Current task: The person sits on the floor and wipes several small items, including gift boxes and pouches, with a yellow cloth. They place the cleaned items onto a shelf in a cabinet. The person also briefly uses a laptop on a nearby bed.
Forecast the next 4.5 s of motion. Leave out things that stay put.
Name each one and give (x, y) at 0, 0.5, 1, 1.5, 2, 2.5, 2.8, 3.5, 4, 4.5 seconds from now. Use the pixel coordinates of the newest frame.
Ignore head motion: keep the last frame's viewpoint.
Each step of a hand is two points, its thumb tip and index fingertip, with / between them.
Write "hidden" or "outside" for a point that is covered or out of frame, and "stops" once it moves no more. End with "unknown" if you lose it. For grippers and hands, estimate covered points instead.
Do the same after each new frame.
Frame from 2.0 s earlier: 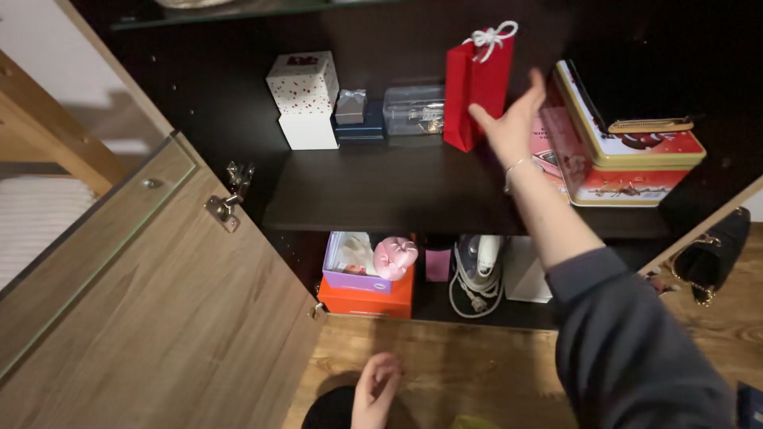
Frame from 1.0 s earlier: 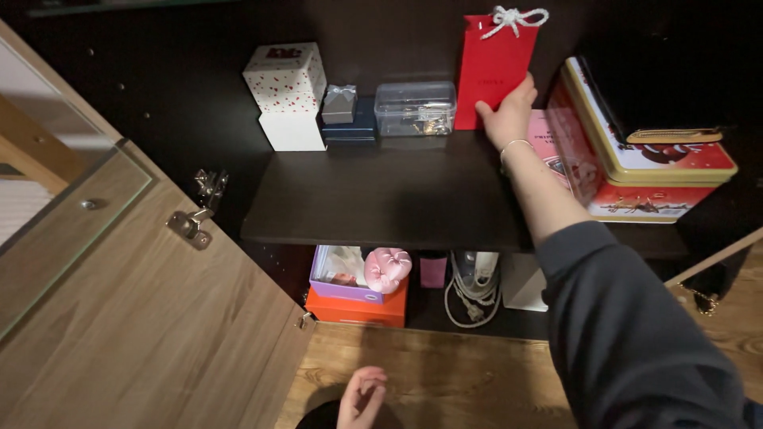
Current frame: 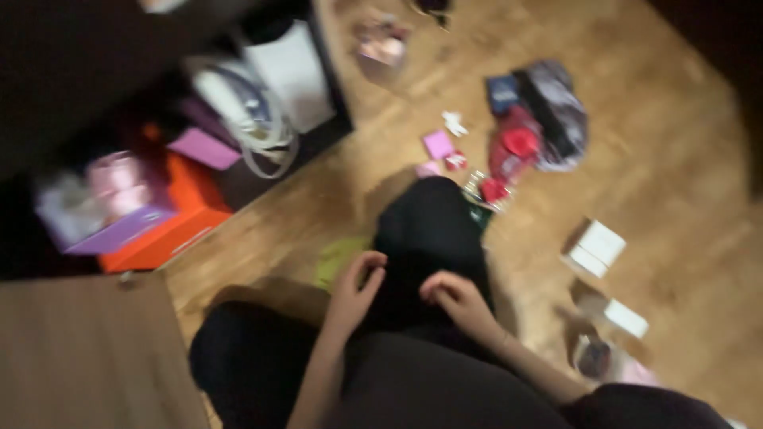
small dark red gift box: (495, 189) (495, 189) (542, 227) stops
gray patterned zip pouch: (552, 113) (552, 113) (552, 113) (552, 113) (587, 93) (408, 170) (322, 215) (309, 221) (311, 236) (319, 228)
left hand: (381, 270)/(380, 260) (355, 278)/(343, 257) (356, 273)/(349, 256) (360, 273)/(353, 256) (338, 269)/(335, 253) (329, 245)/(279, 209) (299, 256)/(282, 249) (314, 290)/(270, 254) (297, 284)/(284, 271) (315, 266)/(313, 254)
right hand: (435, 291)/(427, 294) (483, 207)/(512, 182) (525, 235)/(556, 221) (509, 217)/(529, 191) (614, 107)/(626, 94) (441, 151)/(435, 136) (354, 173)/(343, 159) (302, 286)/(286, 284) (327, 195)/(330, 189) (484, 204)/(485, 199)

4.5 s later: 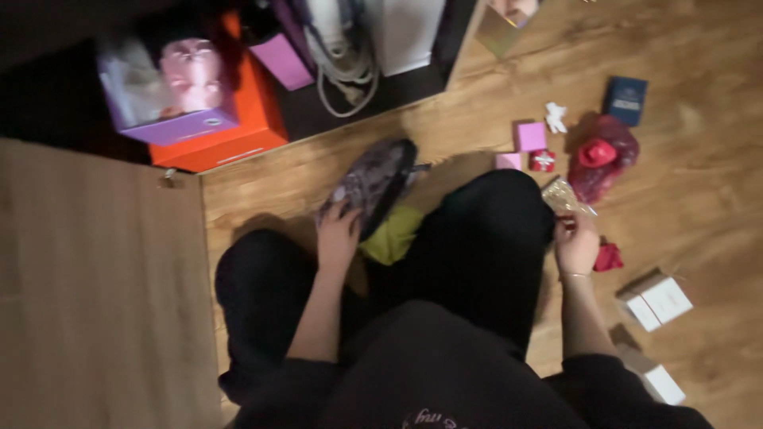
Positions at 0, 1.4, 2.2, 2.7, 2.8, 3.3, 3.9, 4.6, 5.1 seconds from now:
gray patterned zip pouch: (374, 186) (358, 189) (354, 190) (332, 214) (334, 212) (349, 211) (447, 193) (719, 236) (682, 204)
flat gold glitter case: (566, 200) (367, 199) hidden hidden hidden hidden hidden hidden hidden
left hand: (358, 223)/(358, 210) (335, 206)/(332, 205) (343, 214)/(334, 201) (374, 214)/(367, 207) (368, 213)/(364, 208) (322, 215)/(315, 209) (326, 218)/(318, 209) (338, 224)/(338, 218) (380, 248)/(365, 217)
right hand: (556, 217)/(559, 212) (367, 216)/(374, 178) (389, 178)/(401, 160) (383, 216)/(367, 190) (384, 217)/(369, 199) (386, 216)/(371, 177) (507, 201)/(512, 191) outside (657, 195)/(697, 171)

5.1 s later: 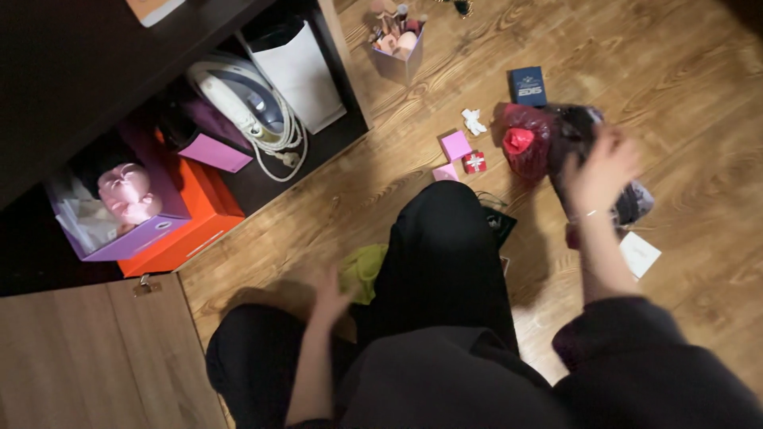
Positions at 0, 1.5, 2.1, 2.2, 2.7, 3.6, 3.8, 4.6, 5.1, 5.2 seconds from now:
gray patterned zip pouch: (590, 164) (581, 182) stops
yellow cloth: (365, 272) (368, 247) (462, 197) (464, 185) (422, 236) (394, 273) (398, 273) (392, 279) (395, 287) (390, 285)
small bright pink box: (454, 145) (335, 256) (368, 275) (402, 293) (328, 289) (362, 275) (365, 273) (353, 277) (353, 285) (348, 285)
left hand: (359, 286)/(337, 261) (288, 275)/(299, 258) (296, 301)/(317, 275) (320, 312)/(356, 283) (274, 317)/(299, 294) (299, 312)/(322, 283) (306, 306)/(325, 280) (285, 317)/(302, 278) (287, 324)/(298, 282) (276, 328)/(294, 280)
right hand: (577, 160)/(598, 129) (346, 290)/(332, 241) (476, 164)/(436, 170) (463, 165)/(419, 179) (394, 225)/(381, 215) (328, 330)/(296, 285) (331, 331)/(307, 293) (327, 332)/(291, 293) (331, 335)/(295, 300) (332, 325)/(299, 291)

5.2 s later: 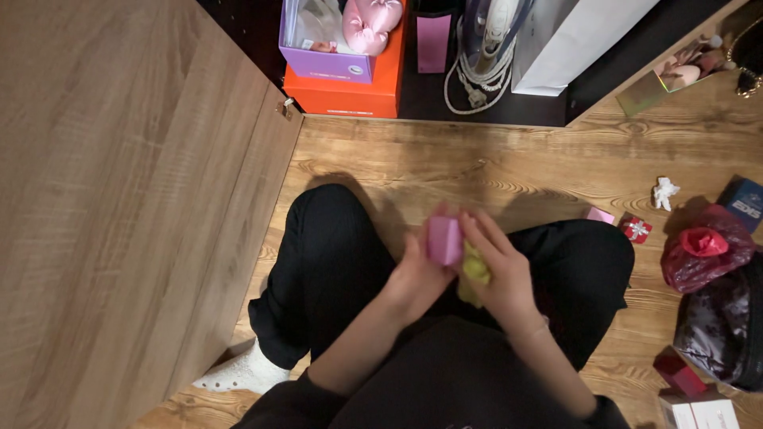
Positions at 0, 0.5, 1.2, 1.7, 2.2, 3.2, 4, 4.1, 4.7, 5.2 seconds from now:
yellow cloth: (475, 269) (522, 223) (479, 258) (456, 231) (447, 265) (465, 239) (456, 252) (458, 254) (452, 248) (458, 257)
small bright pink box: (444, 241) (435, 229) (426, 222) (420, 216) (437, 226) (449, 242) (436, 227) (437, 226) (438, 229) (443, 242)
left hand: (418, 230)/(449, 203) (411, 214)/(441, 212) (454, 213)/(487, 214) (408, 202)/(445, 199) (405, 205)/(437, 199) (444, 221)/(460, 216) (420, 205)/(445, 205) (417, 204)/(443, 202) (422, 210)/(447, 208) (434, 216)/(458, 216)
right hand: (454, 266)/(460, 217) (501, 246)/(501, 219) (470, 247)/(479, 211) (450, 262)/(440, 237) (458, 254)/(448, 242) (475, 221)/(469, 218) (460, 235)/(457, 213) (461, 236)/(459, 214) (450, 244)/(447, 221) (459, 239)/(455, 220)

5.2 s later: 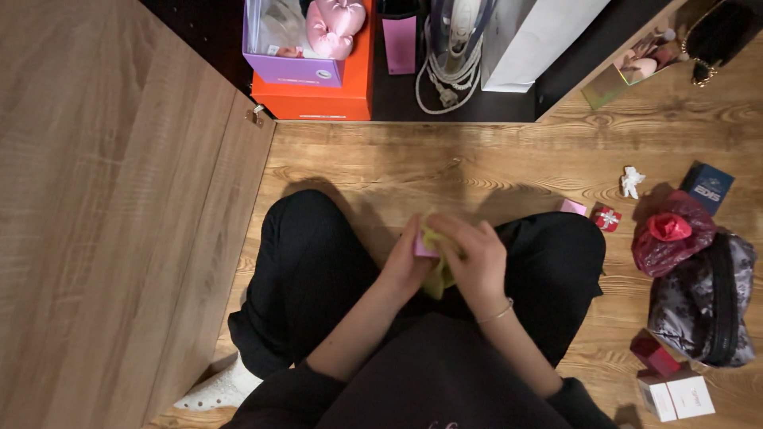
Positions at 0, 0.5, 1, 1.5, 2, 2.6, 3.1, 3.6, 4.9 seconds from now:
yellow cloth: (438, 259) (446, 257) (438, 270) (442, 271) (428, 276) (449, 268) (455, 266) (467, 270) (453, 259)
small bright pink box: (424, 243) (427, 236) (423, 233) (429, 235) (430, 238) (428, 240) (431, 243) (443, 238) (423, 232)
right hand: (438, 240)/(433, 221) (453, 241)/(442, 225) (452, 251)/(438, 233) (449, 259)/(437, 241) (435, 278)/(421, 264) (455, 262)/(447, 239) (466, 259)/(461, 241) (471, 268)/(466, 250) (462, 240)/(457, 221)

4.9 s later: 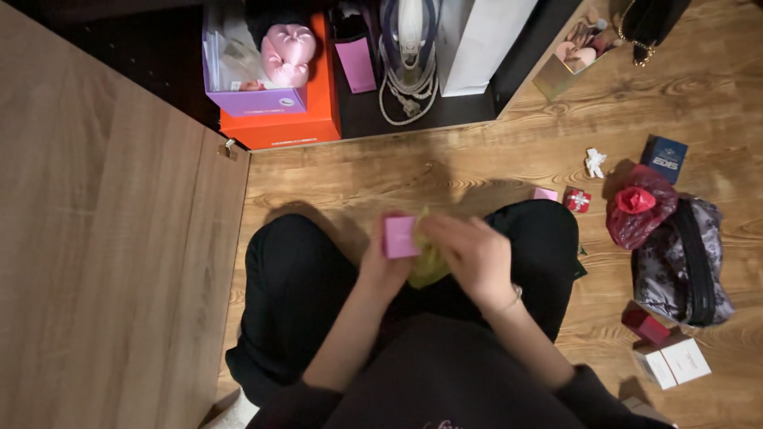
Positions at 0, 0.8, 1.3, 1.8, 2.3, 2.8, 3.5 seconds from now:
yellow cloth: (428, 256) (420, 273) (409, 267) (417, 281) (418, 279) (399, 274) (429, 235)
small bright pink box: (401, 236) (396, 239) (409, 232) (406, 239) (403, 245) (400, 252) (382, 233)
left hand: (379, 217)/(407, 214) (375, 222)/(402, 217) (379, 224)/(408, 221) (397, 228)/(422, 228) (406, 226)/(428, 225) (385, 222)/(409, 218) (346, 219)/(383, 197)
right hand: (434, 236)/(426, 219) (431, 246)/(420, 235) (417, 268)/(399, 256) (412, 264)/(398, 249) (415, 251)/(398, 232) (400, 240)/(388, 224) (441, 211)/(437, 191)

